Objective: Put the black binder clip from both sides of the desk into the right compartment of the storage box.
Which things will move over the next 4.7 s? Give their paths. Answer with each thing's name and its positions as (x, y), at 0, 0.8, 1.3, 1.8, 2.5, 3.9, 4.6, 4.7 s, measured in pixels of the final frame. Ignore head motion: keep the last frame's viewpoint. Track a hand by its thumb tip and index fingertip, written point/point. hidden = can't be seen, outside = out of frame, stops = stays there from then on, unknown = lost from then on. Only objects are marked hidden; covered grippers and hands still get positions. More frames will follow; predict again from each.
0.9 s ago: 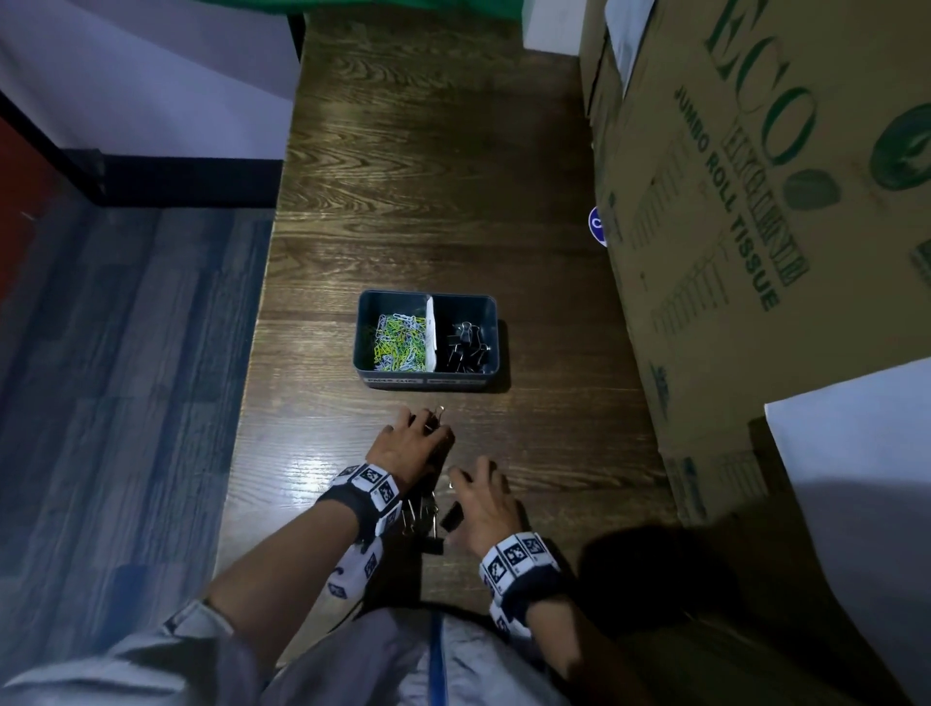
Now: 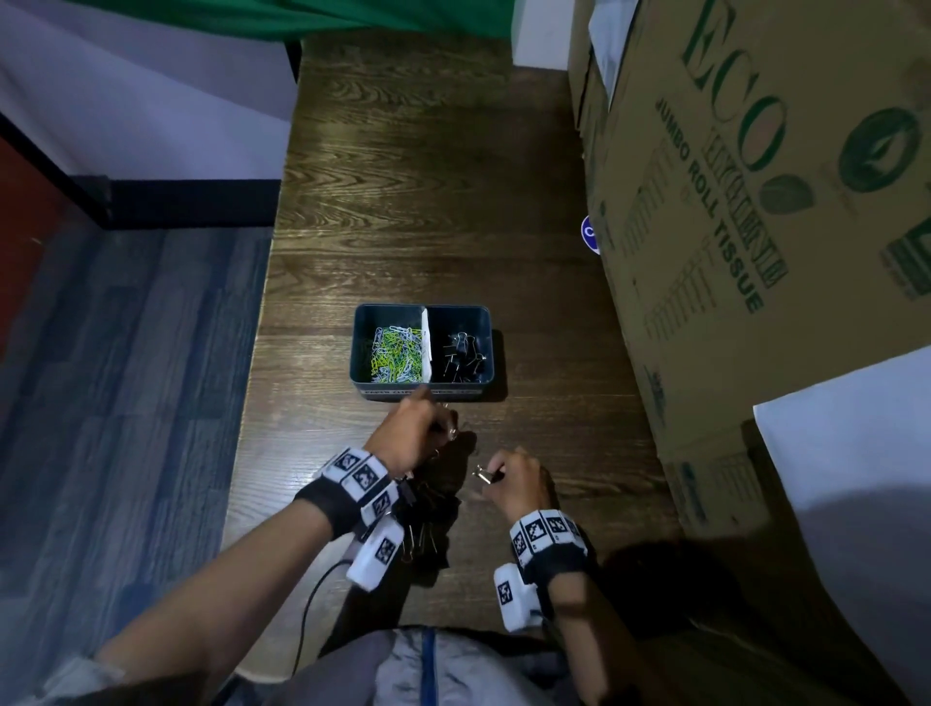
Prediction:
bunch of black binder clips: (426, 517) (426, 517) (408, 509) (419, 484) (413, 496) (415, 485) (433, 479) (433, 479)
black binder clip: hidden hidden hidden hidden hidden hidden (430, 374) (443, 352)
black binder clip: hidden hidden hidden hidden hidden hidden (476, 459) (475, 437)
left hand: (443, 441)/(450, 438) (390, 474)/(388, 446) (398, 556)/(403, 452) (400, 508)/(407, 457) (431, 411)/(435, 399) (405, 513)/(411, 472) (435, 384)/(439, 370) (450, 365)/(449, 342)
right hand: (481, 486)/(484, 478) (449, 405)/(457, 374) (423, 568)/(419, 465) (454, 497)/(434, 471) (460, 486)/(467, 476) (435, 505)/(426, 470) (471, 465)/(463, 451) (472, 446)/(466, 427)

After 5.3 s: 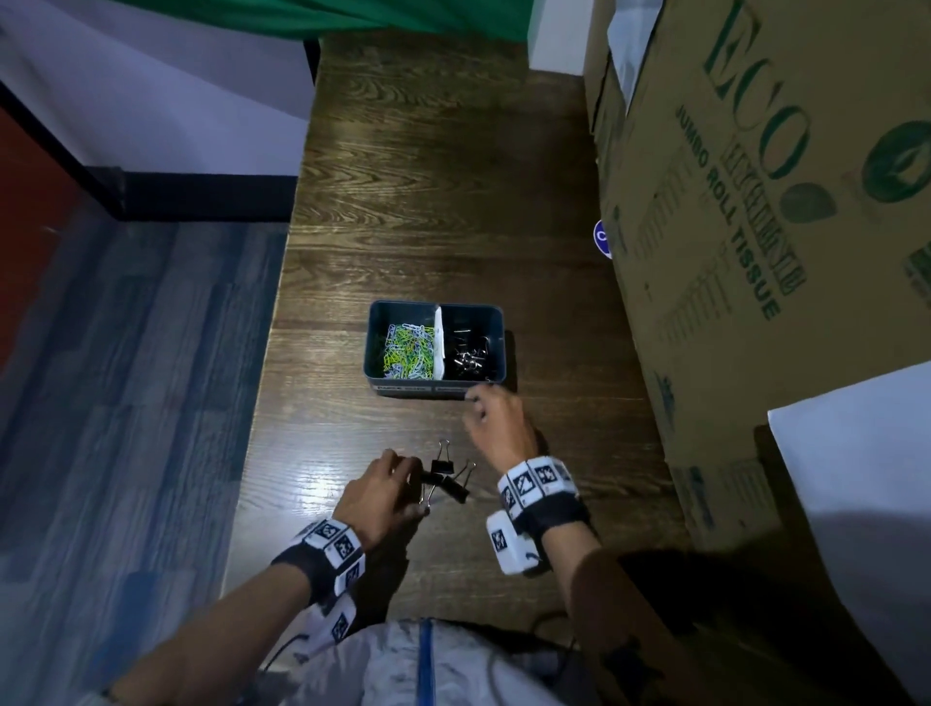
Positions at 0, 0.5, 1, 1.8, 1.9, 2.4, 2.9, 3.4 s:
black binder clip: hidden hidden (460, 500) (486, 362) hidden hidden hidden hidden
black binder clip: hidden hidden (456, 471) (456, 471) (456, 471) (466, 455) (477, 437) (488, 418)
left hand: (427, 509)/(419, 468) (432, 513)/(435, 471) (431, 490)/(427, 475) (415, 485)/(411, 458) (419, 501)/(412, 468) (403, 525)/(400, 522) (449, 432)/(448, 422) (414, 449)/(420, 442)
right hand: (473, 413)/(468, 390) (463, 508)/(442, 473) (460, 511)/(453, 488) (476, 367)/(480, 347) (468, 404)/(464, 388) (480, 510)/(458, 492) (481, 536)/(463, 513) (474, 433)/(476, 425)

